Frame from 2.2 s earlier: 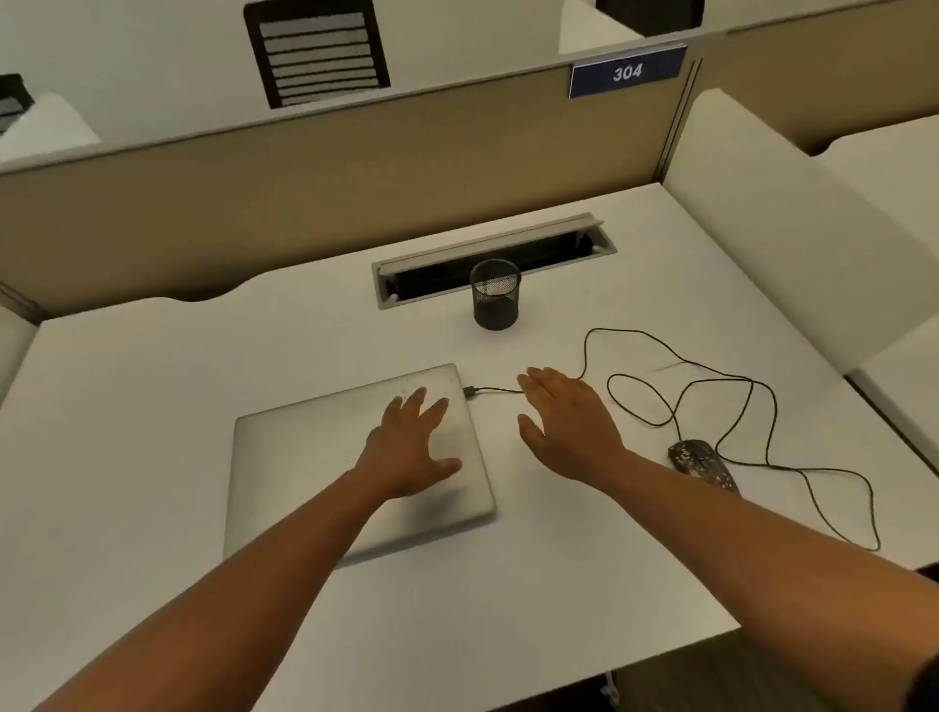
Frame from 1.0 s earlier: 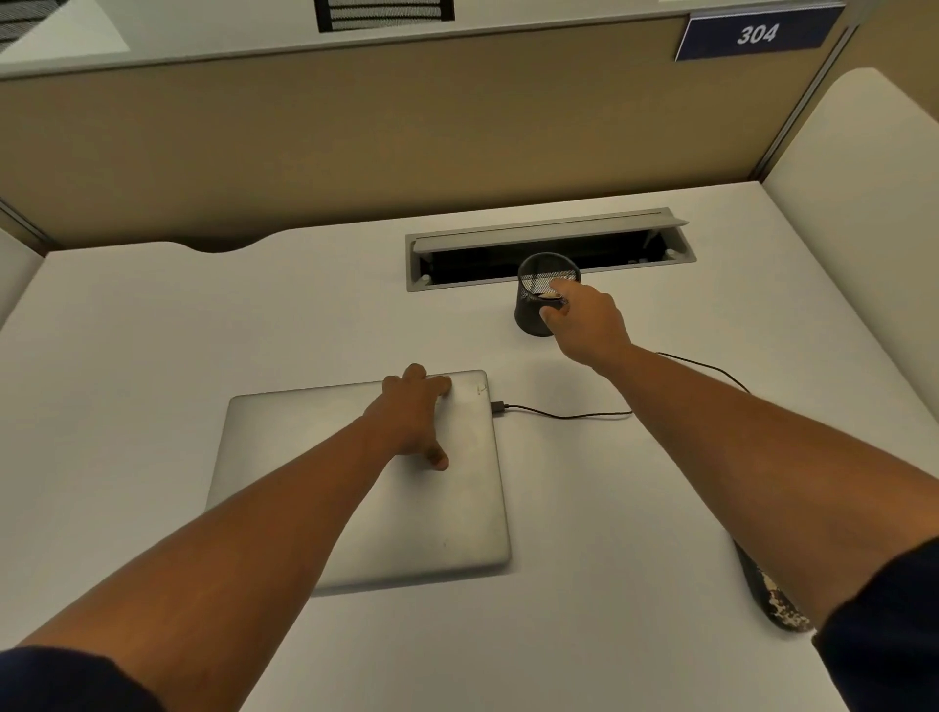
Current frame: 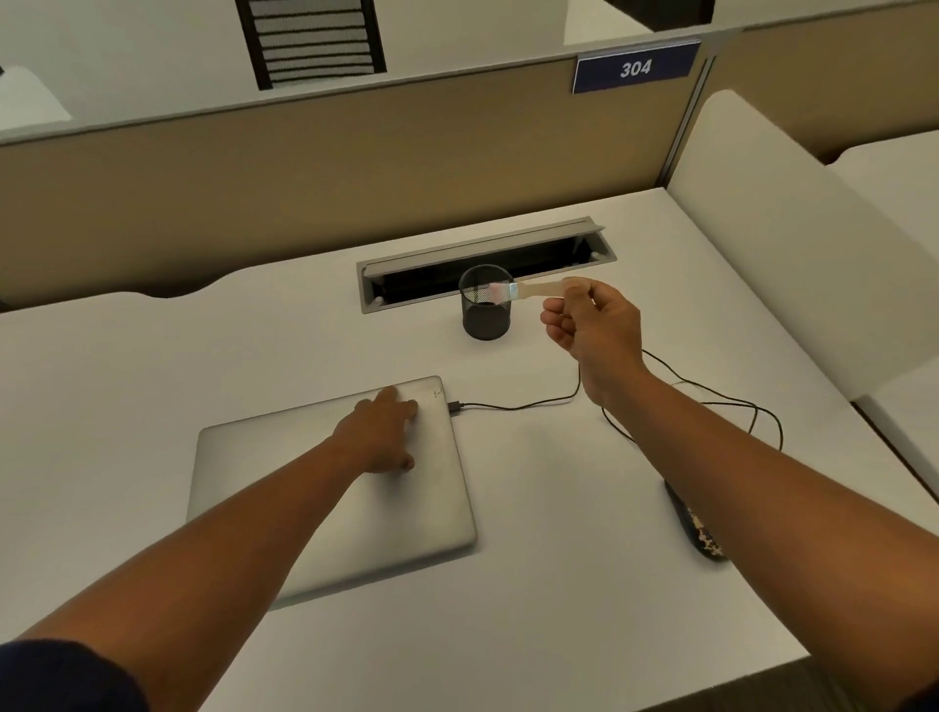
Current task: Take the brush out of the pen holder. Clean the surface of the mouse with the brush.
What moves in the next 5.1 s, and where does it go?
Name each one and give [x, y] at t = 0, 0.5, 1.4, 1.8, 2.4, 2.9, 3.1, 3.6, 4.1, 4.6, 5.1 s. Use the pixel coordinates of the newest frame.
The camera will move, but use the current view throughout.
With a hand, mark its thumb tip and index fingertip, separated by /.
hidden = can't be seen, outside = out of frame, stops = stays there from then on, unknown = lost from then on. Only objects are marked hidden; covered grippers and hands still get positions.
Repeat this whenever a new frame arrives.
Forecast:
small wooden-handled brush: [534, 289] [669, 383] [822, 517] [826, 521] [877, 603] outside outside outside outside outside outside
black wired mouse: [697, 529] [697, 529] [733, 518] [741, 520] [801, 616] outside outside outside outside outside outside
left hand: [412, 467]/[412, 406] [612, 500]/[603, 422] [749, 578]/[680, 445] [747, 576]/[687, 443] [768, 673]/[778, 499] outside/[847, 605] outside/[828, 629] outside/[838, 683] outside/[888, 709] outside outside
right hand: [573, 285]/[561, 288] [725, 393]/[710, 393] [887, 529]/[861, 526] [889, 531]/[867, 528] outside/[923, 617] outside outside outside outside outside outside

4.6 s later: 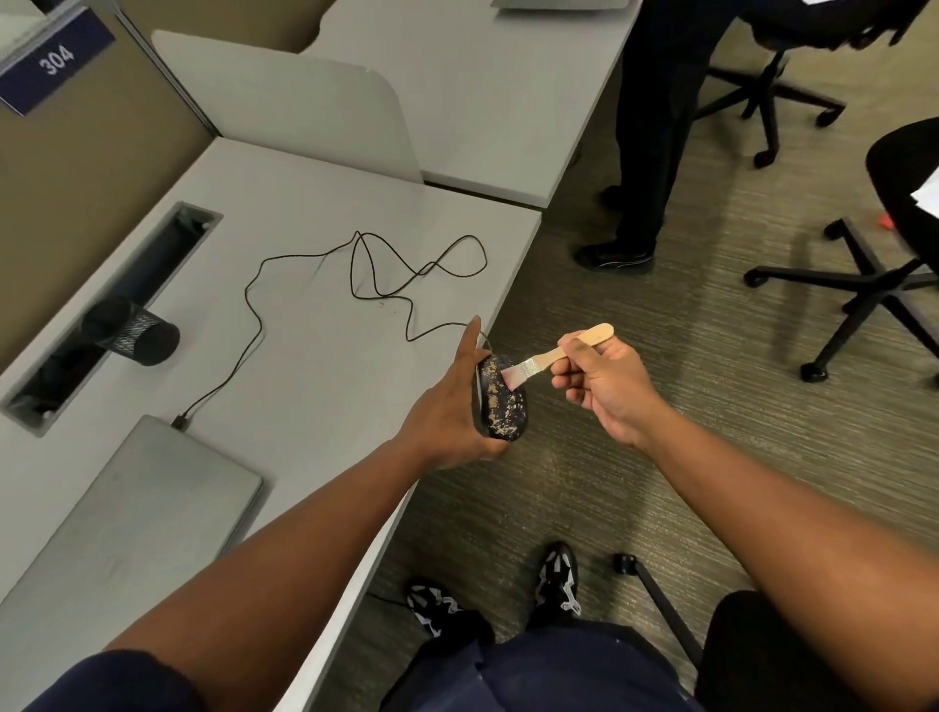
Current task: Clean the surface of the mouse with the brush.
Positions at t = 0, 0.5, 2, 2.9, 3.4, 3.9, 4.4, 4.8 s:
small wooden-handled brush: [553, 357] [561, 354] [561, 359] [547, 363] [543, 367] [537, 374] stops
black wired mouse: [500, 396] [502, 406] [509, 439] stops
left hand: [514, 448]/[480, 316] [516, 460]/[483, 326] [510, 493]/[493, 350] [511, 497]/[492, 352] [514, 495]/[479, 349] [522, 491]/[468, 345] stops
right hand: [564, 342]/[558, 343] [573, 340]/[565, 341] [565, 347]/[563, 352] [546, 350]/[546, 360] [547, 352]/[545, 361] [537, 363]/[537, 373] [538, 358]/[538, 367] [528, 370]/[530, 380]

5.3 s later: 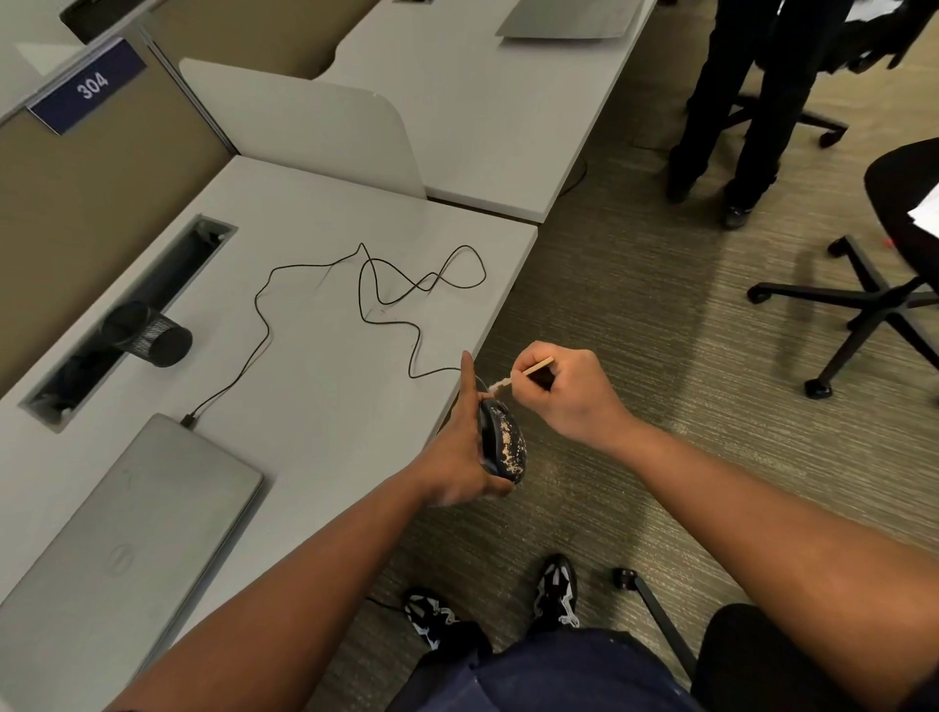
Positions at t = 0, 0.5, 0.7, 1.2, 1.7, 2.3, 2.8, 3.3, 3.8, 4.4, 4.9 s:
small wooden-handled brush: [518, 376] [515, 381] [509, 388] [512, 381] [515, 377] [528, 378] [522, 377] [526, 368] [538, 380] stops
black wired mouse: [503, 440] [500, 442] [499, 444] [496, 440] [499, 441] [495, 430] [486, 422] [484, 419] [485, 412] stops
left hand: [513, 489]/[466, 348] [510, 486]/[462, 346] [508, 485]/[458, 346] [508, 485]/[455, 346] [516, 490]/[461, 346] [508, 479]/[456, 341] [500, 473]/[448, 339] [500, 468]/[448, 337] [504, 463]/[446, 336] [503, 457]/[447, 336] [503, 452]/[446, 336]
right hand: [514, 374]/[517, 382] [506, 382]/[509, 387] [503, 390]/[502, 395] [503, 387]/[503, 391] [515, 365]/[516, 373] [530, 365]/[527, 374] [529, 375]/[519, 375] [531, 365]/[525, 366] [547, 367]/[538, 374] stops

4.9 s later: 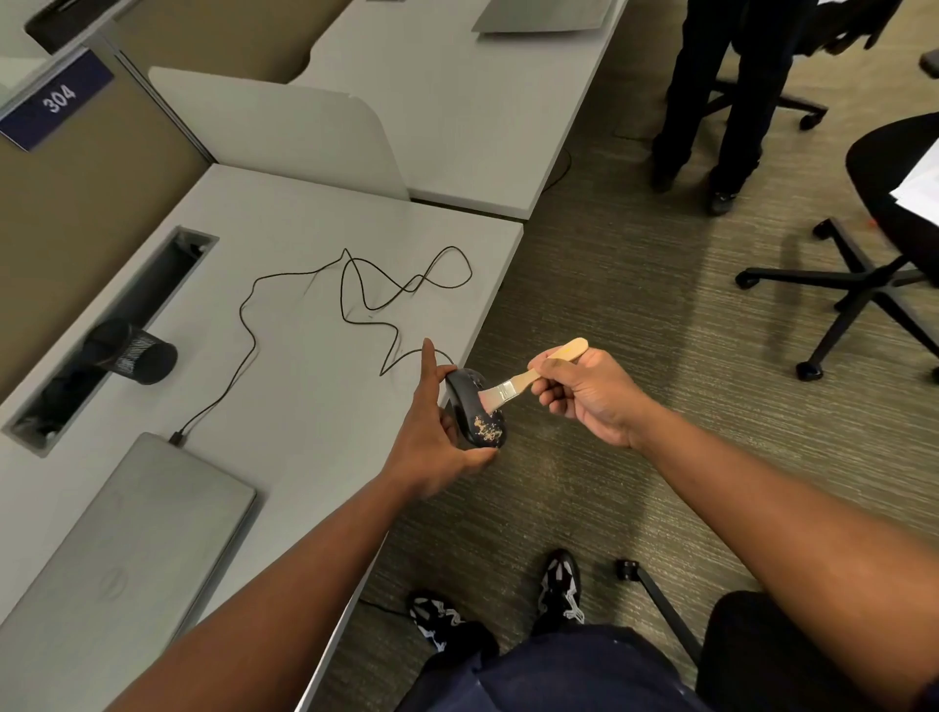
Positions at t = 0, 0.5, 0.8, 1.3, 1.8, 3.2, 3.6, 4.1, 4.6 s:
left hand: [498, 456]/[434, 341] [494, 445]/[422, 339] [497, 446]/[426, 336] [494, 451]/[424, 342] [497, 449]/[427, 340] [491, 440]/[423, 338] [490, 441]/[420, 343] [489, 440]/[426, 346] [487, 438]/[445, 358]

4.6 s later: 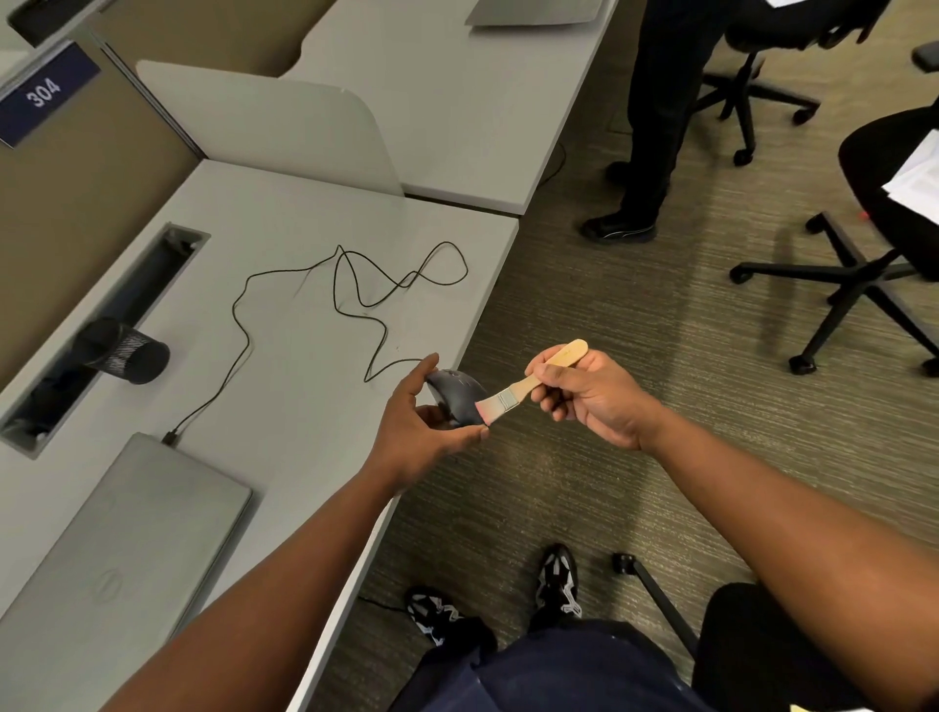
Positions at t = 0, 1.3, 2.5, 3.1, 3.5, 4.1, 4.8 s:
small wooden-handled brush: [530, 383] [520, 388] [511, 399] [532, 380] [519, 388] [543, 379] [547, 378]
black wired mouse: [456, 398] [467, 395] [467, 400] [465, 407] [464, 403] [467, 396] [480, 401]
left hand: [484, 435]/[441, 354] [487, 442]/[470, 377] [489, 450]/[466, 379] [486, 452]/[464, 384] [481, 442]/[463, 381] [481, 435]/[460, 367] [492, 452]/[461, 355]
right hand: [537, 371]/[528, 374] [525, 378]/[516, 381] [521, 393]/[508, 392] [537, 372]/[526, 374] [527, 375]/[516, 379] [552, 367]/[541, 370] [548, 366]/[541, 371]

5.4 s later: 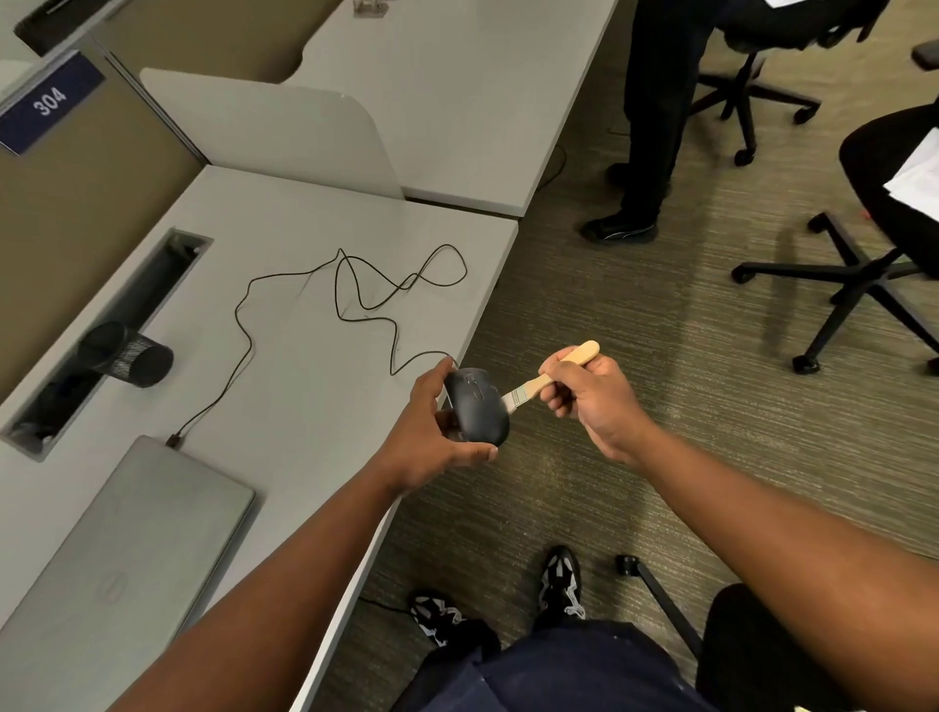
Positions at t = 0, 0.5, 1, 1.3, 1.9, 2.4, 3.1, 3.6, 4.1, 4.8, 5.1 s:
small wooden-handled brush: [546, 379] [543, 357] [544, 363] [553, 352] [548, 353] [547, 366] [526, 398] [553, 374] [539, 384] [540, 366] [525, 366]
black wired mouse: [477, 407] [479, 408] [480, 406] [480, 409] [469, 412] [468, 416] [459, 398] [455, 396] [463, 399] [486, 426] [487, 429]
left hand: [494, 458]/[458, 360] [495, 458]/[443, 339] [489, 454]/[446, 345] [483, 451]/[448, 349] [468, 448]/[444, 360] [465, 448]/[442, 366] [460, 432]/[431, 359] [465, 430]/[426, 355] [476, 438]/[438, 356] [498, 480]/[456, 349] [500, 482]/[460, 341]
right hand: [548, 367]/[540, 373] [546, 346]/[537, 352] [551, 353]/[545, 356] [558, 342]/[552, 345] [560, 344]/[549, 346] [557, 349]/[545, 357] [529, 389]/[522, 394] [557, 365]/[553, 369] [544, 374]/[538, 381] [537, 333]/[535, 359] [518, 341]/[517, 353]

